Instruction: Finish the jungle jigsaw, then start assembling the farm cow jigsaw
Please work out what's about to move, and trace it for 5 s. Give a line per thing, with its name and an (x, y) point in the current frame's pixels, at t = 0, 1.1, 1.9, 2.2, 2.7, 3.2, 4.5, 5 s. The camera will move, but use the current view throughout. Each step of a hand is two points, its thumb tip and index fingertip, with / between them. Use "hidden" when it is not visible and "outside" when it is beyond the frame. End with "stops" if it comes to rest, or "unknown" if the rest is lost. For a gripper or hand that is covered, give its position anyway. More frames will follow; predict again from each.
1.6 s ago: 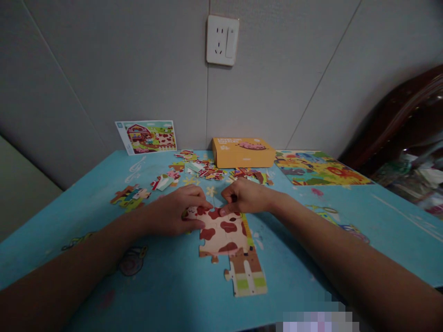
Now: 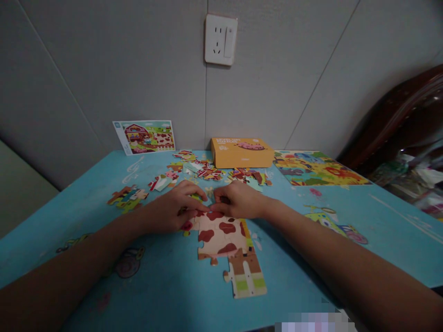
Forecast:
left hand: (193, 209)/(209, 215) (195, 210)/(208, 214) (194, 210)/(209, 214) (195, 209)/(210, 213) (198, 206)/(210, 208) (172, 182)/(166, 173) (170, 177)/(161, 171) (173, 180)/(171, 176)
right hand: (212, 209)/(222, 208) (241, 166)/(241, 167) (237, 168)/(239, 170) (233, 174)/(236, 174) (236, 175)/(237, 177) (236, 175)/(237, 175) (215, 187)/(218, 185) (222, 183)/(225, 182)

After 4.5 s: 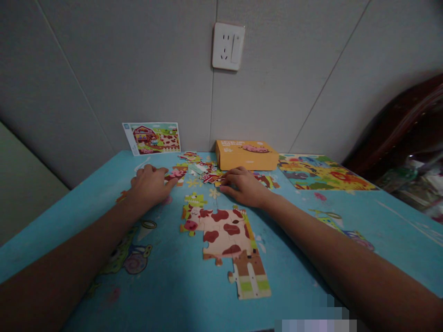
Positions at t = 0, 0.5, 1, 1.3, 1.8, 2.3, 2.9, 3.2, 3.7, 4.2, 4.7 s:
pink jigsaw piece: (178, 173) (177, 174) (164, 173) (172, 175) (177, 179) (172, 178) hidden hidden hidden hidden hidden
barn roof jigsaw piece: (190, 157) (190, 157) (190, 157) (190, 157) (190, 157) (185, 163) (194, 165) (198, 171) (206, 184) stops
left hand: (176, 177)/(167, 171) (178, 180)/(176, 177) (166, 175)/(160, 175) (175, 179)/(171, 176) (180, 181)/(176, 177) (172, 181)/(170, 176) (186, 185)/(179, 171) (179, 185)/(178, 171) (192, 190)/(194, 181) (204, 208)/(204, 197) (206, 214)/(207, 203)
right hand: (220, 188)/(223, 187) (227, 185)/(230, 184) (229, 184)/(229, 183) (227, 183)/(227, 178) (225, 180)/(220, 176) (175, 164)/(178, 156) (187, 163)/(189, 158) (182, 172)/(184, 166) (223, 191)/(219, 183) (225, 188)/(225, 179) (225, 227)/(228, 214)

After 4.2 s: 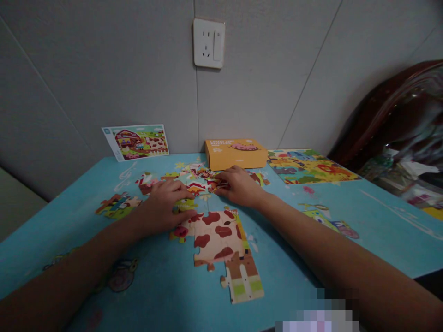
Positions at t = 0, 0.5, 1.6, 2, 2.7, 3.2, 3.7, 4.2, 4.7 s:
barn roof jigsaw piece: (197, 187) (197, 187) (197, 187) (197, 187) (200, 176) (195, 174) stops
pale blue and red jigsaw piece: hidden hidden hidden hidden hidden hidden hidden (177, 177) (169, 183)
left hand: (194, 212)/(194, 200) (196, 218)/(197, 207) (185, 198)/(186, 189) (185, 198)/(186, 187) (191, 204)/(190, 192) (191, 204)/(190, 192) (186, 199)/(182, 186) (185, 198)/(182, 185) (173, 186)/(171, 171)
right hand: (215, 190)/(215, 179) (216, 230)/(219, 216) (214, 193)/(215, 191) (212, 193)/(209, 184) (216, 179)/(217, 181) (214, 191)/(214, 182) (220, 186)/(215, 182) (233, 170)/(230, 172) (217, 185)/(220, 183)

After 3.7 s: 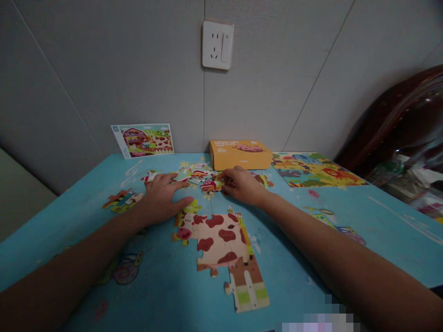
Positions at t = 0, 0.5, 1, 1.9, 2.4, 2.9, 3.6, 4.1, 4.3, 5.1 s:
pale blue and red jigsaw piece: hidden (182, 176) (174, 181) (185, 199) (185, 197) (155, 171) hidden hidden hidden hidden
left hand: (190, 197)/(187, 185) (190, 196)/(186, 183) (178, 184)/(176, 169) (178, 177)/(179, 175) (192, 204)/(185, 195) (160, 168)/(160, 165) (186, 190)/(186, 175) (185, 181)/(173, 167) (189, 177)/(178, 171) (200, 180)/(194, 172)
right hand: (224, 186)/(219, 182) (237, 171)/(235, 173) (222, 185)/(224, 184) (218, 188)/(222, 185) (217, 189)/(221, 184) (217, 190)/(219, 185) (216, 189)/(216, 184) (216, 189)/(216, 185) (216, 188)/(217, 186) (212, 188)/(214, 186)

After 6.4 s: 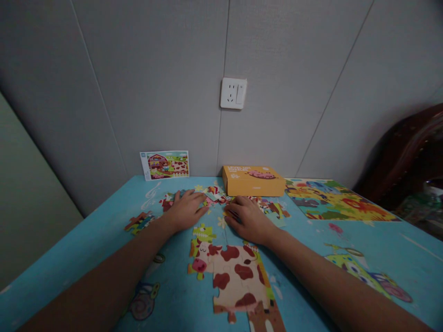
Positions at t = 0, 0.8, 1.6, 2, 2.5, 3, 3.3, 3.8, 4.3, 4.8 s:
left hand: (207, 206)/(208, 200) (205, 206)/(201, 204) (210, 207)/(210, 199) (207, 211)/(208, 207) (209, 215)/(213, 208) (212, 218)/(215, 210) (211, 218)/(213, 210) (206, 210)/(210, 207) (204, 209)/(210, 207) (212, 213)/(214, 212)
right hand: (227, 217)/(226, 213) (231, 216)/(227, 214) (220, 226)/(213, 212) (226, 217)/(232, 205) (232, 212)/(235, 204) (228, 215)/(224, 207) (229, 215)/(228, 202) (229, 215)/(228, 208) (238, 215)/(233, 202) (227, 217)/(223, 202)

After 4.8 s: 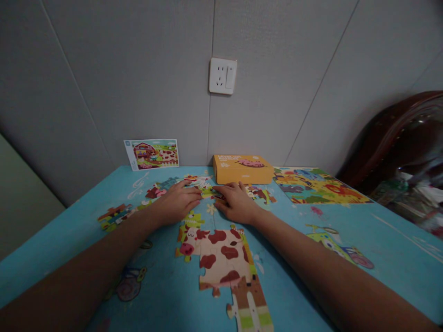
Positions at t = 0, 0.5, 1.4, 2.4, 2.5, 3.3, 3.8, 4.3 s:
lime green jigsaw piece: (207, 192) (207, 192) (210, 195) (210, 214) (207, 218) (208, 222) stops
left hand: (201, 200)/(204, 200) (199, 202)/(202, 201) (204, 205)/(204, 206) (201, 211)/(199, 215) (200, 213)/(198, 216) (197, 223)/(201, 216) stops
right hand: (216, 204)/(213, 190) (217, 204)/(212, 190) (224, 201)/(215, 190) (221, 213)/(212, 211) (220, 217)/(211, 216) (217, 226)/(204, 220) (217, 221)/(204, 218) (224, 224)/(206, 230)

